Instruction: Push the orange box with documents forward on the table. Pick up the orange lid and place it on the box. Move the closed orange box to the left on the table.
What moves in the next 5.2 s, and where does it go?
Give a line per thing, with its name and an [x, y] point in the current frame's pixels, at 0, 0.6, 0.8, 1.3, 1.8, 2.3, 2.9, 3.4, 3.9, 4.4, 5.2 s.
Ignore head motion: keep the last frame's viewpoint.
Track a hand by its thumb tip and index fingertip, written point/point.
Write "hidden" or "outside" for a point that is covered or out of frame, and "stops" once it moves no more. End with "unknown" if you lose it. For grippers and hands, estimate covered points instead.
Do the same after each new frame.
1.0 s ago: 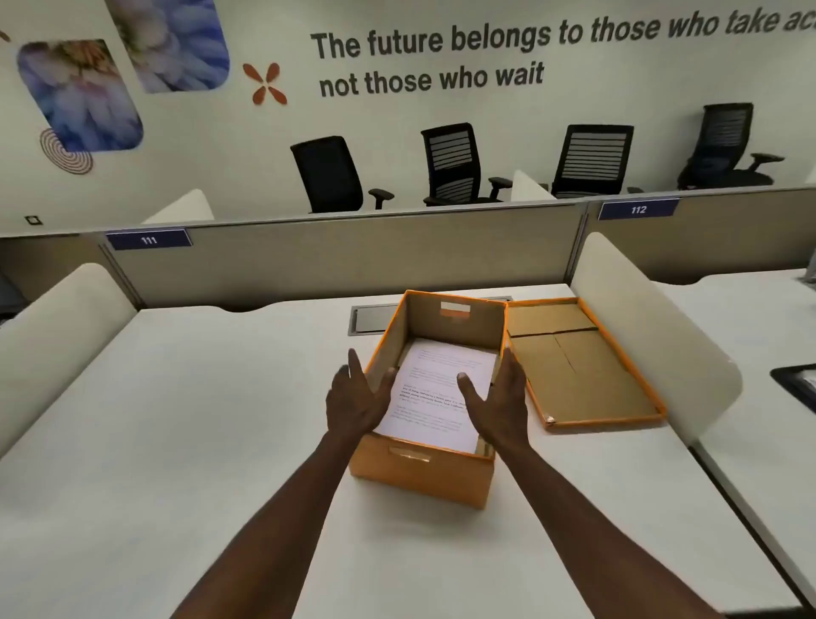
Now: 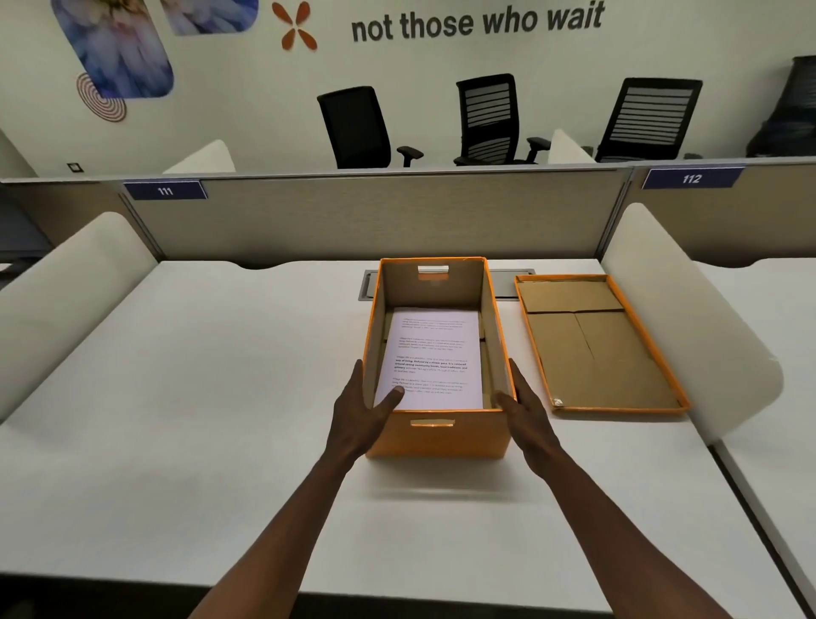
orange box lid: [597, 345] [597, 345] [597, 344] [606, 356] [600, 366] [637, 299] [600, 246] [438, 281] [426, 324] [434, 330] [430, 332]
left hand: [404, 387]/[361, 361] [418, 401]/[384, 353] [447, 405]/[431, 362] [568, 430]/[553, 396] [570, 407]/[556, 398] [605, 423]/[587, 369] [471, 318]/[468, 296] [372, 334]/[348, 290] [378, 346]/[358, 326] [397, 346]/[370, 328] [385, 348]/[363, 334]
right hand: [498, 394]/[506, 361] [555, 409]/[567, 392] [572, 433]/[570, 408] [583, 424]/[582, 414] [605, 421]/[604, 404] [594, 312]/[611, 304] [765, 283]/[761, 245] [539, 284]/[548, 267] [497, 360]/[514, 332] [494, 359]/[511, 332] [483, 363]/[503, 337]

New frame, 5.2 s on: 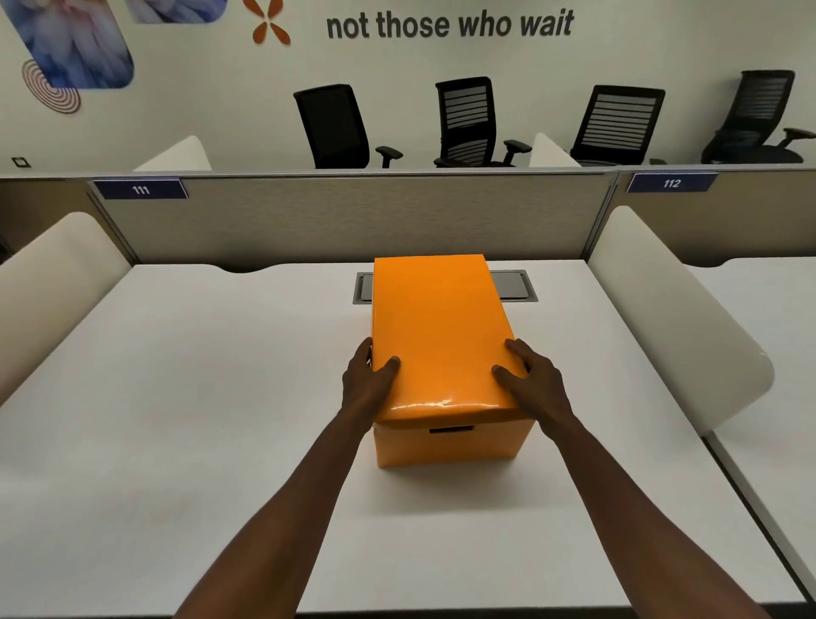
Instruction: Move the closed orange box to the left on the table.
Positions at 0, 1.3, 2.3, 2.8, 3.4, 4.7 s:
orange cardboard box with documents: [450, 442] [434, 442] [437, 437] [414, 448] [187, 403] [39, 374]
orange box lid: [445, 337] [440, 340] [433, 333] [410, 339] [190, 305] [60, 287]
left hand: [397, 354]/[371, 340] [386, 328]/[357, 306] [407, 438]/[383, 370] [372, 432]/[352, 374] [157, 395]/[115, 341] outside
right hand: [496, 366]/[513, 340] [497, 332]/[520, 322] [472, 437]/[499, 371] [448, 439]/[476, 374] [235, 389]/[261, 329] [97, 329]/[149, 309]

